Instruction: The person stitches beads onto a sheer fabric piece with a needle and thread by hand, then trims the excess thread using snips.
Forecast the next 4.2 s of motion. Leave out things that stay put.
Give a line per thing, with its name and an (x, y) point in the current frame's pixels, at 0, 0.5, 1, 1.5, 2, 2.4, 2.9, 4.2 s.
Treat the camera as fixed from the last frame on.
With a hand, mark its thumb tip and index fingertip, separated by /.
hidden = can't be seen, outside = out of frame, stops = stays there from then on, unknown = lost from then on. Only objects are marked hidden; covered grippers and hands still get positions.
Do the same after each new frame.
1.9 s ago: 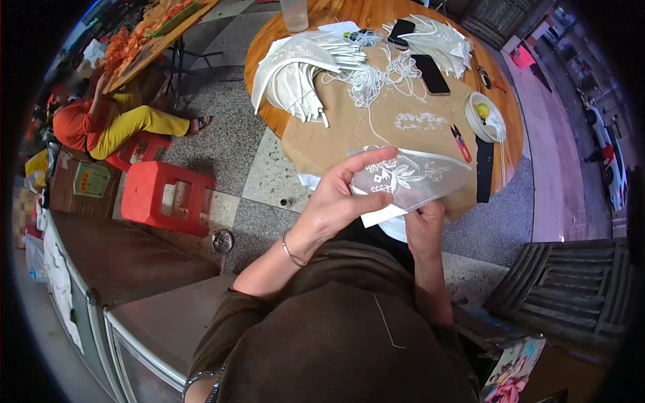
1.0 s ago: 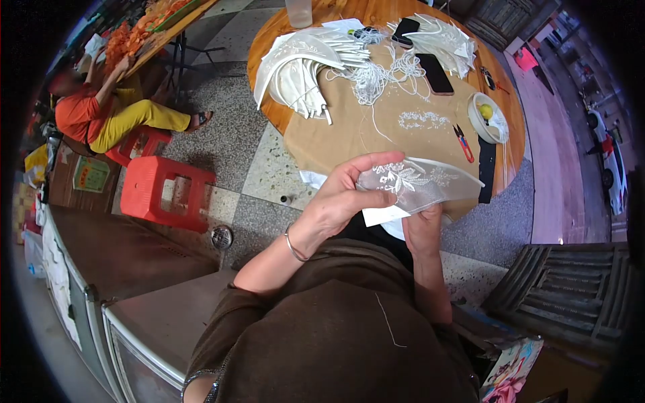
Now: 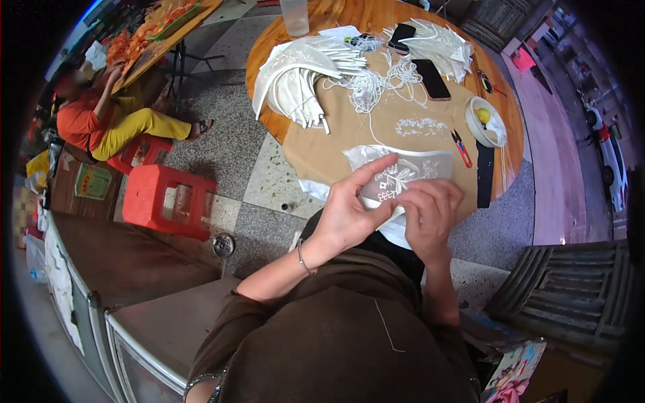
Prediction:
sheer white embroidered fabric piece: (402, 177) (404, 168) (378, 148) (358, 144) (347, 145) (337, 139) stops
needle with white thread: (395, 199) (401, 186) (428, 203) (400, 151) (400, 149) (395, 153) stops
string of white beads: (373, 134) (373, 134) (373, 134) (373, 134) (373, 134) (378, 141) (386, 149) (388, 144)
left hand: (392, 205)/(393, 158) (397, 194)/(396, 149) (374, 164)/(361, 132) (357, 145)/(348, 128) (340, 145)/(329, 127) (384, 150)/(390, 140) (378, 137)/(378, 134) (380, 139)/(381, 135)
right hand: (408, 196)/(407, 193) (416, 188)/(417, 180) (453, 193)/(451, 191) (404, 152)/(401, 150) (405, 153)/(402, 149) (401, 159)/(400, 152) stops

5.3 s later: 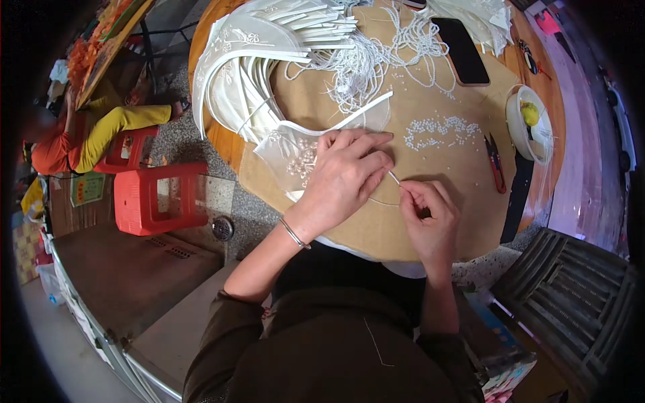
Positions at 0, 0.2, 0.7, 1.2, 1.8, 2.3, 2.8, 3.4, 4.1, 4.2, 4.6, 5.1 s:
sheer white embroidered fabric piece: (310, 155) (310, 155) (310, 155) (310, 155) (310, 155) (348, 173) (383, 205) (385, 210) (434, 249) (434, 252) (427, 242) (426, 244)
needle with white thread: (398, 181) (397, 181) (396, 179) (415, 226) (405, 235) (370, 295) (365, 303) (367, 315) hidden hidden hidden hidden
string of white beads: (391, 173) (391, 173) (391, 173) (386, 177) (373, 170) stops
left hand: (380, 172)/(385, 166) (380, 172)/(384, 166) (383, 173)/(384, 166) (384, 175)/(383, 172) (308, 233)/(278, 201) (326, 251)/(309, 202) (363, 302)/(342, 259) (359, 309)/(332, 278) (391, 344)/(390, 279) (392, 344)/(397, 282) (380, 338)/(376, 284) (375, 326)/(383, 278)
right hand: (408, 193)/(408, 184) (407, 193)/(407, 184) (403, 190)/(400, 175) (421, 233)/(419, 227) (412, 247)/(406, 233) (380, 302)/(366, 290) (373, 306)/(375, 305) (377, 318)/(379, 318) (435, 283)/(412, 237) (433, 286)/(397, 246) (494, 245)/(483, 229) (449, 254)/(442, 219)

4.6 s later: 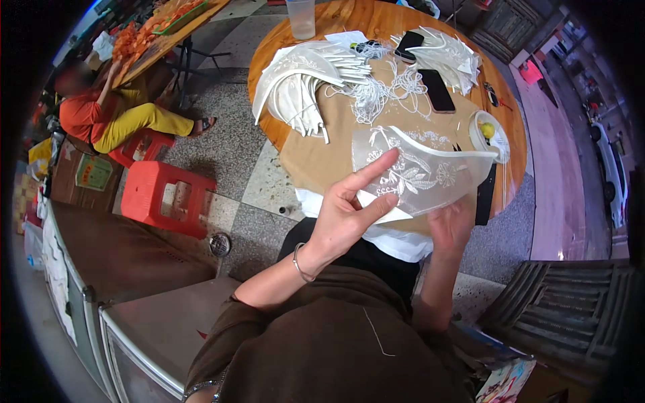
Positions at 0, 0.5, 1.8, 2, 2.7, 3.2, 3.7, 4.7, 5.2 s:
sheer white embroidered fabric piece: (415, 177) (415, 180) (401, 175) (402, 177) (412, 186) (415, 189) (417, 197) (419, 207) (421, 208)
left hand: (396, 205)/(391, 155) (392, 189)/(394, 155) (405, 205)/(391, 155) (406, 206)/(394, 158) (411, 211)/(406, 165) (407, 208)/(407, 165) (407, 213)/(412, 172) (405, 219)/(414, 179) (406, 219)/(417, 182)
right hand: (460, 182)/(450, 170) (431, 193)/(424, 177) (410, 186)/(396, 175) (408, 188)/(395, 174) (417, 191)/(406, 173) (412, 211)/(414, 197) (411, 216)/(413, 201) (412, 221)/(415, 204) (423, 211)/(427, 191)

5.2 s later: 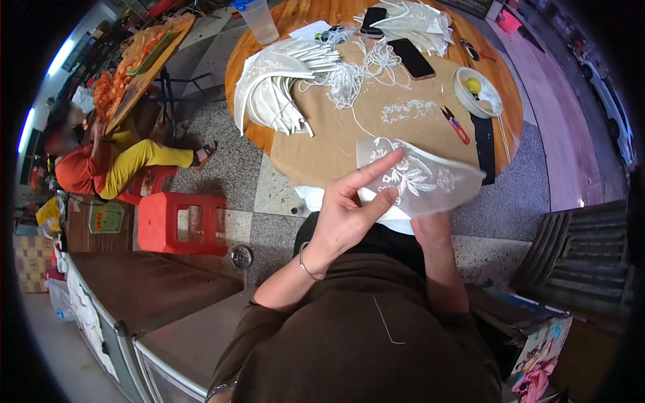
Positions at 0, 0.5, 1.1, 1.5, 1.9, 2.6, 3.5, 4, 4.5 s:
sheer white embroidered fabric piece: (415, 179) (399, 158) (393, 158) (398, 157) (398, 156) (412, 161) (392, 160) (414, 185) (408, 192)
needle with white thread: hidden (392, 180) (403, 194) (393, 182) (392, 184) (401, 188) (392, 185) (436, 81) (439, 104)
left hand: (394, 194)/(396, 153) (383, 186)/(383, 150) (379, 176)/(370, 141) (383, 180)/(372, 144) (382, 182)/(372, 145) (394, 191)/(382, 147) (386, 194)/(382, 148) (385, 210)/(386, 161) (386, 206)/(388, 167)
right hand: (415, 181)/(416, 161) (401, 188)/(399, 178) (417, 189)/(414, 183) (397, 189)/(400, 180) (396, 190)/(399, 180) (401, 192)/(409, 186) (394, 179)/(400, 172) (442, 81)/(434, 96) (452, 107)/(439, 102)

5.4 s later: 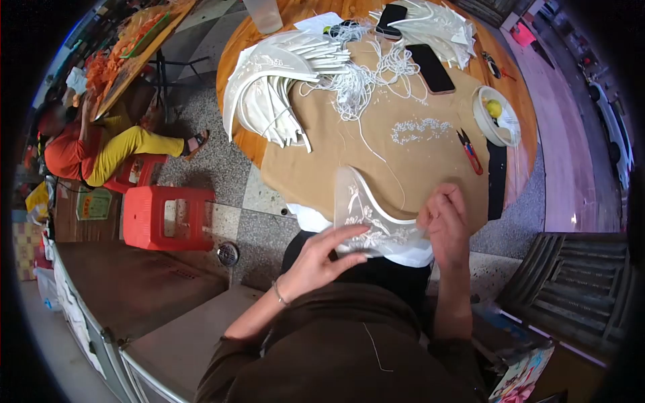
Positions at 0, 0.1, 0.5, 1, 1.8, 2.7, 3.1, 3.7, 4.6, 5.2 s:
sheer white embroidered fabric piece: (375, 230) (370, 231) (355, 215) stops
needle with white thread: (435, 195) (409, 191) (390, 167) (386, 165) (386, 167) (384, 165) (385, 165) (383, 165) (380, 160) (393, 171)
left hand: (363, 258)/(366, 226) (352, 260)/(350, 222) (373, 153)/(378, 145) (373, 155)/(376, 150) (373, 156)/(374, 151) stops
right hand: (437, 197)/(433, 194) (414, 194)/(411, 192) (397, 174)/(396, 168) (393, 173)/(393, 165) (392, 175)/(393, 168) (390, 173)/(391, 166) (391, 171)/(392, 165) (387, 170)/(388, 161) (386, 168)/(385, 155) (403, 177)/(401, 172)

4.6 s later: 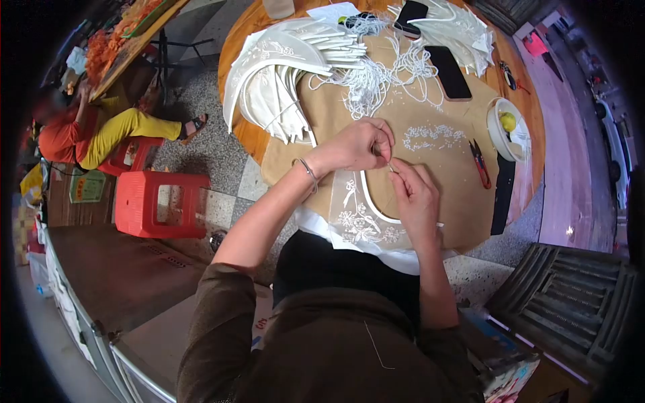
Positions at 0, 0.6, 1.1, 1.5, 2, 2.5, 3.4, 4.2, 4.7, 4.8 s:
sheer white embroidered fabric piece: (360, 223) (360, 223) (360, 223) (368, 217) (386, 207) (397, 212) (416, 219) (444, 264) (425, 239) (414, 231)
needle with white thread: (391, 167) (404, 181) (442, 203) (430, 213) (431, 264) (399, 267) hidden hidden hidden hidden
left hand: (383, 162)/(382, 159) (382, 160)/(380, 157) (362, 139)/(359, 123) (368, 251)/(372, 206) (381, 259)/(381, 216) (391, 272)/(391, 228) (402, 286)/(402, 239) (426, 337)/(448, 287) (407, 303)/(412, 249) (396, 293)/(394, 235)
right hand: (396, 176)/(396, 162) (414, 188)/(412, 182) (445, 209)/(438, 201) (435, 220)/(431, 211) (443, 271)/(432, 262) (405, 272)/(411, 267) (475, 274)/(481, 257) (496, 242)/(482, 225) (485, 246)/(486, 246) (478, 268)/(476, 266)

